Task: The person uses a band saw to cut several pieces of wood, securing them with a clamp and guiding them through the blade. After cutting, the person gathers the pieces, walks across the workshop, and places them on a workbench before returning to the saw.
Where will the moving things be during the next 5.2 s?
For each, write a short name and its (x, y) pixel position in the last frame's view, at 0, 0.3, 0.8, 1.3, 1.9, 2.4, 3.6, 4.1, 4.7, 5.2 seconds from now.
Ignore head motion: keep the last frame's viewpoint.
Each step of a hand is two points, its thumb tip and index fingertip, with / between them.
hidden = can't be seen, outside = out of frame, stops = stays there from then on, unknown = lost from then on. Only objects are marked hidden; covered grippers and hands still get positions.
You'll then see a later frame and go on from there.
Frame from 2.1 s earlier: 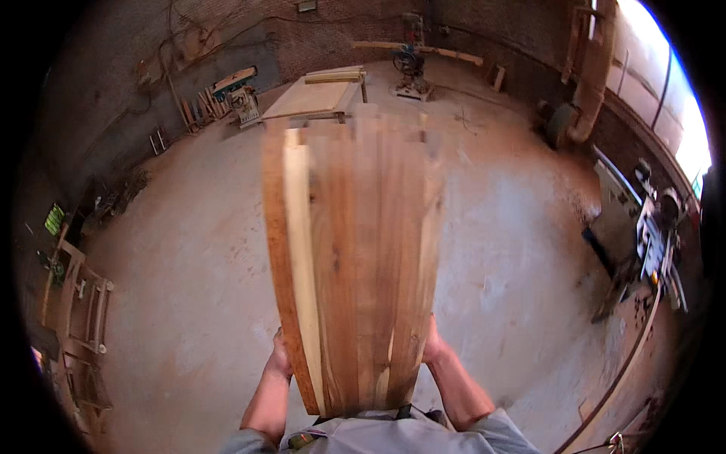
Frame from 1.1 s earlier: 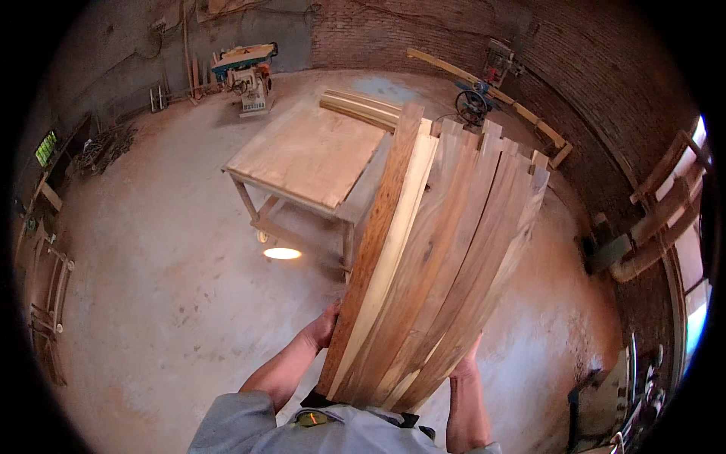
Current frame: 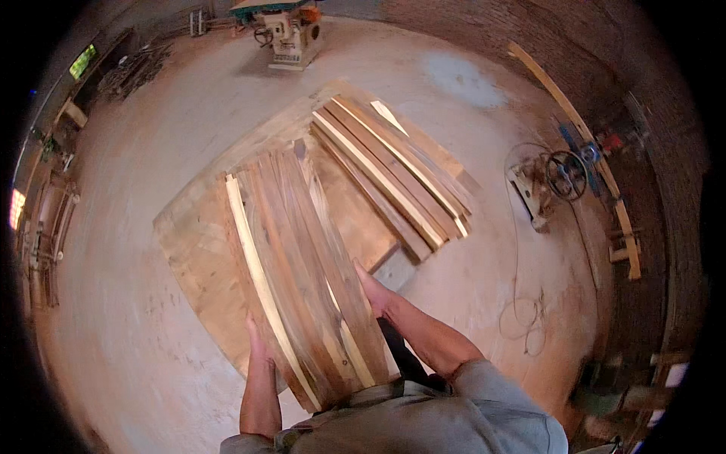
bundle of long wooden planks: (301, 278) (316, 229) (313, 184) (291, 193) outside hidden hidden hidden hidden hidden
left hand: (245, 312)/(268, 301) (258, 283)/(283, 275) (262, 253)/(268, 255) (285, 272)/(271, 268) (312, 433)/(308, 430) outside outside outside unknown
right hand: (352, 260)/(327, 279) (348, 223)/(331, 248) (333, 196)/(335, 194) (338, 215)/(342, 203) outside (250, 415)/(246, 409) (157, 443)/(158, 442) outside outside unknown

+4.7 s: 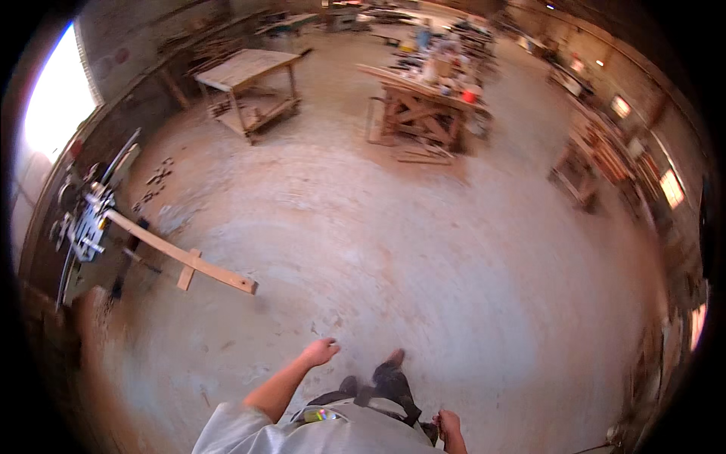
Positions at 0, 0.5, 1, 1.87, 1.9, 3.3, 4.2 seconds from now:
left hand: (338, 349)/(332, 343) (331, 316)/(324, 323) (350, 258)/(344, 266) (298, 208)/(297, 219) (296, 206)/(296, 216) (203, 159)/(205, 165) (183, 98)/(183, 100)
right hand: (441, 412)/(437, 416) (474, 306)/(474, 310) (452, 219)/(451, 224) (368, 150)/(369, 154) (363, 147)/(364, 151) (237, 97)/(238, 99) (211, 85)/(211, 87)

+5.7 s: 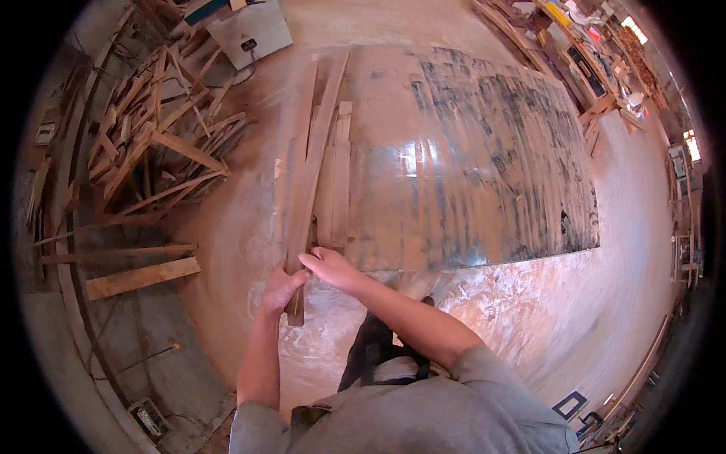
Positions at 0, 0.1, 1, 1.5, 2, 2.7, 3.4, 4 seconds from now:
pair of long wooden strips: (306, 182) (305, 183) (553, 310) (483, 339) (464, 280) (457, 222) (469, 269) (469, 269)
left hand: (307, 276)/(301, 265) (308, 281)/(300, 268) (432, 367)/(440, 330) (411, 374)/(409, 345) (427, 329)/(417, 319) (448, 254)/(440, 245) (432, 301)/(432, 282) (312, 182)/(291, 169)
right hand: (299, 258)/(310, 267) (294, 250)/(304, 257) (537, 323)/(520, 304) (465, 337)/(451, 332) (456, 300)/(446, 297) (450, 365)/(443, 364) (473, 329)/(468, 325) (345, 206)/(354, 206)

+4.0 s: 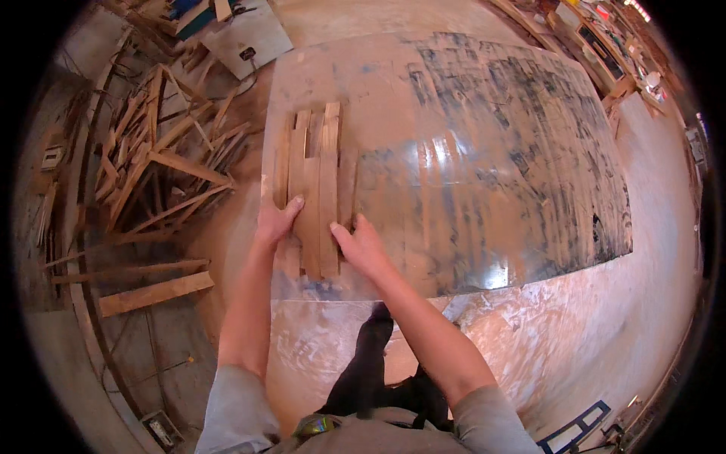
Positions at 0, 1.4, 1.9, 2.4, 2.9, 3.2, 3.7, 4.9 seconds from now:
bundle of short wood pieces: (316, 191) (386, 278) (387, 282) (376, 285) (444, 328) (513, 361) (499, 322) (515, 246)
left hand: (300, 199)/(280, 186) (332, 306)/(336, 301) (340, 309)/(341, 299) (327, 303)/(337, 294) (384, 374)/(380, 353) (459, 405)/(458, 369) (464, 346)/(461, 323) (450, 294)/(449, 275)
right hand: (335, 226)/(350, 223) (393, 308)/(410, 292) (381, 305)/(400, 292) (380, 310)/(402, 281) (439, 384)/(458, 340) (476, 415)/(495, 389) (485, 350)/(487, 340) (507, 245)/(503, 246)

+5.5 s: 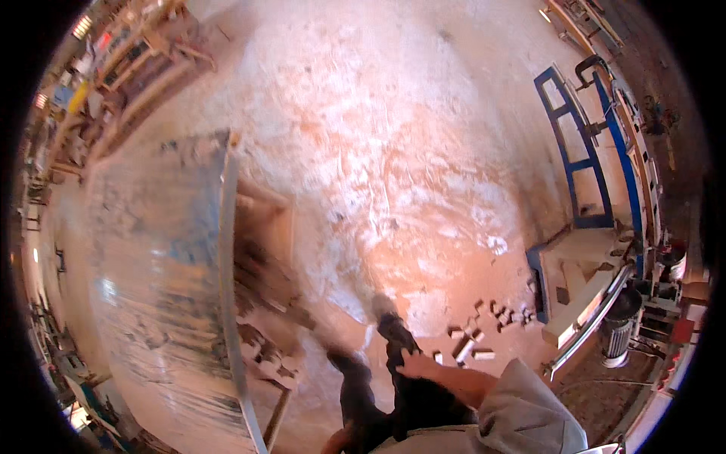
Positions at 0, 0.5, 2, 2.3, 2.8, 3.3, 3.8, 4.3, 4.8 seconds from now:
left hand: (362, 432)/(355, 419) (362, 385)/(351, 371) (403, 228)/(398, 219) (360, 154)/(371, 156) (327, 118)/(331, 121) (328, 113)/(338, 126) (354, 121)/(353, 139) (354, 135)/(355, 150) (318, 124)/(310, 133)
right hand: (396, 370)/(402, 351) (434, 353)/(425, 350) (520, 222)/(502, 227) (505, 192)/(490, 202) (489, 151)/(477, 166) (497, 134)/(486, 149) (505, 166)/(494, 180) (514, 205)/(494, 209) (467, 226)/(449, 226)

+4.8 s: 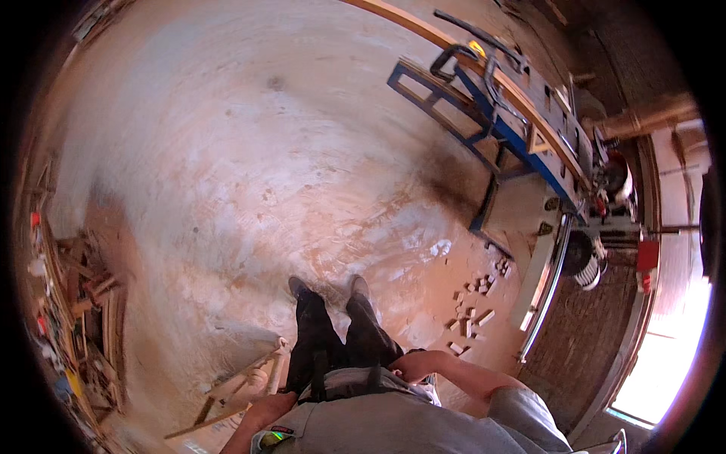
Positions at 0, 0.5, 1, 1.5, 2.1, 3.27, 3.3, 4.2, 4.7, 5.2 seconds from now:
wheeled worktable with dark-stained top: (216, 431) (216, 431) (216, 431) (216, 431) (216, 431) (216, 431) (216, 431) (216, 431) outside outside
left hand: (295, 407)/(292, 405) (301, 407)/(296, 400) (316, 410)/(313, 404) (293, 395)/(288, 390) (303, 402)/(299, 398) (321, 398)/(320, 392) (322, 401)/(321, 395) outside/(354, 444) outside/(338, 445) (341, 447)/(337, 435)
right hand: (400, 380)/(391, 376) (401, 374)/(388, 372) (412, 362)/(403, 363) (399, 383)/(384, 383) (403, 395)/(389, 396) (413, 375)/(408, 372) (417, 371)/(412, 368) (342, 342)/(345, 339) (242, 384)/(252, 370) (199, 390)/(209, 377)

